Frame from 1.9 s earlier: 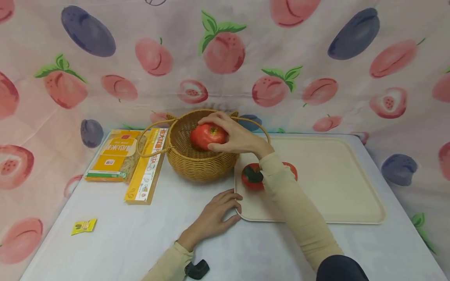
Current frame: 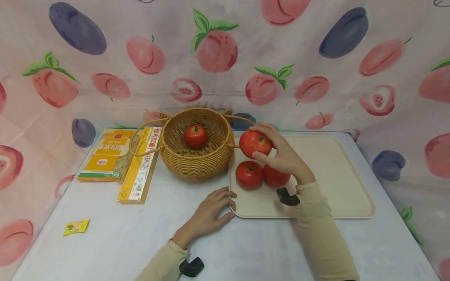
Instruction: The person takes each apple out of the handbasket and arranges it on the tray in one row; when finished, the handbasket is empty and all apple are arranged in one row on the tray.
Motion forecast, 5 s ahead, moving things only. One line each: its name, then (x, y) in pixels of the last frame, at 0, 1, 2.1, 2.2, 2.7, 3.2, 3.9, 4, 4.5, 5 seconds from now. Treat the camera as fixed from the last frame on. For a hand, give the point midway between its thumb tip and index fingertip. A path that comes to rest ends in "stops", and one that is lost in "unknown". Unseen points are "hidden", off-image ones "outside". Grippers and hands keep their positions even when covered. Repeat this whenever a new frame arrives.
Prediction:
red apple: (256, 144) (279, 152) (296, 157) (297, 158) (303, 161) (304, 167) (304, 170) stops
right hand: (252, 142) (277, 149) (295, 155) (296, 155) (300, 156) (301, 162) (303, 162) (303, 162) (301, 157) (274, 152)

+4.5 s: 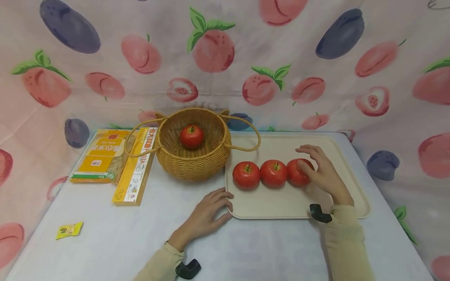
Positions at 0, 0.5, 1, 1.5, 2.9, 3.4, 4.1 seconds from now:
right hand: (297, 158) (271, 153) (247, 150) (230, 148) (202, 139) (197, 139) (194, 137)

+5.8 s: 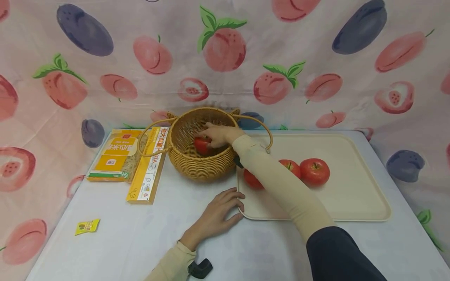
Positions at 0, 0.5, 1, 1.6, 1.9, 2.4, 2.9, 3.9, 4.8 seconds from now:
red apple: (205, 145) (206, 146) (206, 146) (207, 146) (205, 146) (203, 143) (204, 141) (212, 135) (227, 129)
right hand: (202, 140) (203, 145) (203, 146) (203, 147) (202, 148) (198, 144) (198, 143) (205, 134) (222, 128)

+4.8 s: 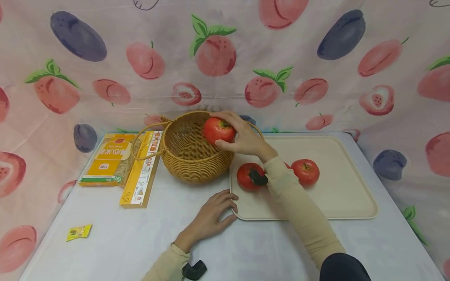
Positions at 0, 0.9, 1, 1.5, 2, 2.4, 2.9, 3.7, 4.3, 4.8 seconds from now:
red apple: (219, 131) (249, 137) (252, 138) (267, 143) (281, 147) (291, 151) (301, 155) (314, 156) (325, 157) (332, 159)
right hand: (214, 130) (244, 136) (247, 136) (263, 140) (277, 144) (287, 148) (298, 152) (311, 153) (322, 152) (327, 154)

